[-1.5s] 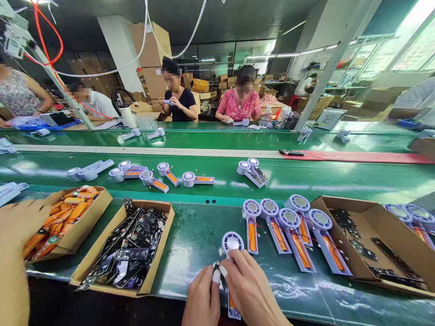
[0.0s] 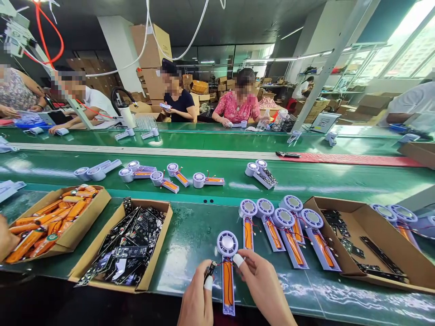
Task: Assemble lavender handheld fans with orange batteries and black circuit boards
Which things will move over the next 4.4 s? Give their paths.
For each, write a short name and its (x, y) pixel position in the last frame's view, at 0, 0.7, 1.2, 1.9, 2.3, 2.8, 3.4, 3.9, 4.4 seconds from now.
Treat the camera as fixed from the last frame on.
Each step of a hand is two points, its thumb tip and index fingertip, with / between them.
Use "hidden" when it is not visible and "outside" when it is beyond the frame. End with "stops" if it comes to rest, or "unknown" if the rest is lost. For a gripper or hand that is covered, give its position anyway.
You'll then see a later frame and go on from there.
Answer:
left hand: (205, 280)/(210, 262) (211, 272)/(218, 273) (217, 269)/(221, 280) (215, 277)/(212, 260) (211, 282)/(221, 266) (209, 286)/(218, 273) (201, 296)/(223, 271) (210, 280)/(217, 267) (213, 274)/(220, 266)
right hand: (240, 257)/(234, 258) (229, 268)/(218, 269) (230, 271)/(217, 271) (229, 265)/(220, 263) (229, 266)/(220, 265) (229, 268)/(218, 257) (229, 265)/(225, 265) (229, 270)/(217, 270) (229, 266)/(214, 264)

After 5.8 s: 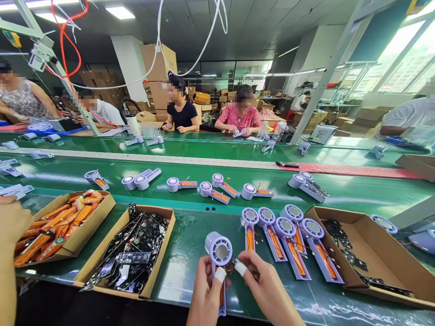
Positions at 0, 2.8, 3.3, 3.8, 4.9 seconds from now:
black circuit board: (239, 266) (239, 286) (239, 286) (238, 283) (227, 290)
left hand: (222, 265)/(220, 261) (224, 269)/(224, 260) (227, 263)/(227, 256) (224, 261)/(219, 252) (213, 265)/(213, 252)
right hand: (240, 266)/(236, 263) (242, 295)/(236, 274) (246, 298)/(238, 276) (248, 300)/(240, 277) (246, 320)/(224, 262)

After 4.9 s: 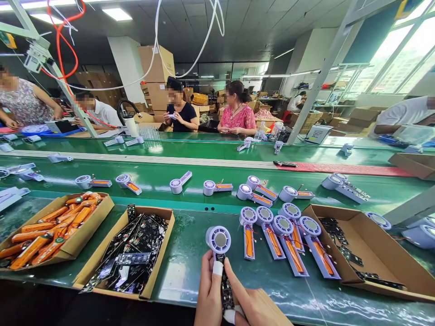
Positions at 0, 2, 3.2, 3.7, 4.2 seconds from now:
lavender handheld fan with orange battery: (220, 262) hidden (196, 249) stops
black circuit board: (226, 288) hidden (195, 260) stops
lavender handheld fan with orange battery: (253, 196) (214, 198) (232, 249) (229, 241) (230, 258)
lavender handheld fan with orange battery: (261, 187) (220, 189) (242, 230) stops
right hand: (245, 318)/(224, 261) (221, 196)/(223, 191) (239, 271)/(237, 253) (232, 249)/(225, 257) (234, 268)/(222, 265)

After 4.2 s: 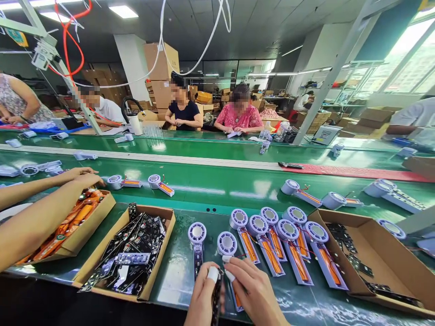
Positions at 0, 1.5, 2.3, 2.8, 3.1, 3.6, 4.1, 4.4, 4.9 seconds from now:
lavender handheld fan with orange battery: (230, 263) (224, 270) stops
black circuit board: hidden (205, 274) (216, 274) (216, 276) (211, 278) (212, 271) (210, 271) (208, 278) (204, 281)
right hand: (234, 273)/(222, 269) (232, 275)/(219, 273) (229, 274)/(222, 281) (228, 274)/(218, 278) (242, 270)/(236, 253) (221, 271)/(216, 275) (224, 270)/(216, 271) (225, 270)/(217, 274) (222, 269)/(214, 277)

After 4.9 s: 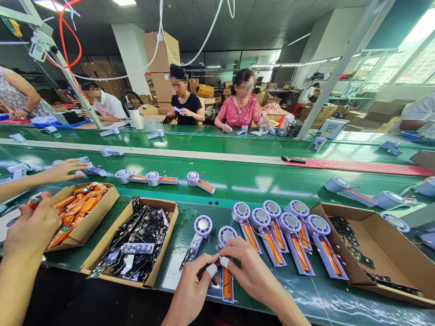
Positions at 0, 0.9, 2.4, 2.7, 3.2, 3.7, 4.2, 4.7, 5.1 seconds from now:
black circuit board: (207, 269) (207, 266) (210, 275) (205, 267) (207, 268) (245, 281) (246, 284) (251, 281) (235, 265)
left hand: (215, 264)/(223, 258) (200, 278)/(223, 262) (212, 271)/(219, 260) (212, 265)/(219, 262) (215, 265)/(223, 258) (226, 264)/(227, 256) (218, 257)/(220, 244) (227, 262)/(227, 246) (221, 255)/(220, 244)
right hand: (224, 258)/(217, 265) (238, 254)/(231, 249) (224, 261)/(216, 261) (223, 258)/(215, 257) (222, 256)/(220, 267) (233, 254)/(229, 257) (237, 255)/(236, 249) (238, 260)/(237, 250) (243, 266)/(238, 273)

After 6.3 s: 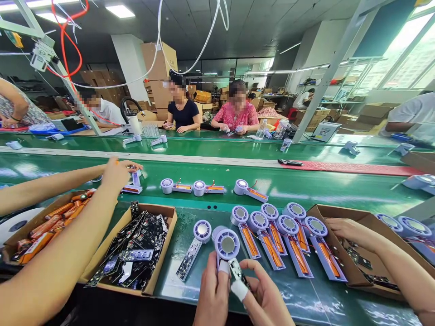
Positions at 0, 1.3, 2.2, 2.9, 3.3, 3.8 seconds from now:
lavender handheld fan with orange battery: (195, 246) (198, 243) (200, 249) (202, 249) (205, 249) (206, 249)
black circuit board: (189, 260) (194, 247) (197, 263) (200, 266) (207, 266) (207, 266)
lavender handheld fan with orange battery: (225, 261) (232, 247) (226, 251) stops
black circuit board: (238, 275) (234, 258) (232, 267) stops
left hand: (221, 266)/(216, 252) (202, 260)/(206, 248) (195, 278)/(199, 258) (198, 270)/(203, 252) (204, 274)/(206, 253) (206, 275)/(208, 253)
right hand: (236, 278)/(234, 270) (238, 280)/(241, 250) (232, 281)/(230, 262) (235, 280)/(227, 256) stops

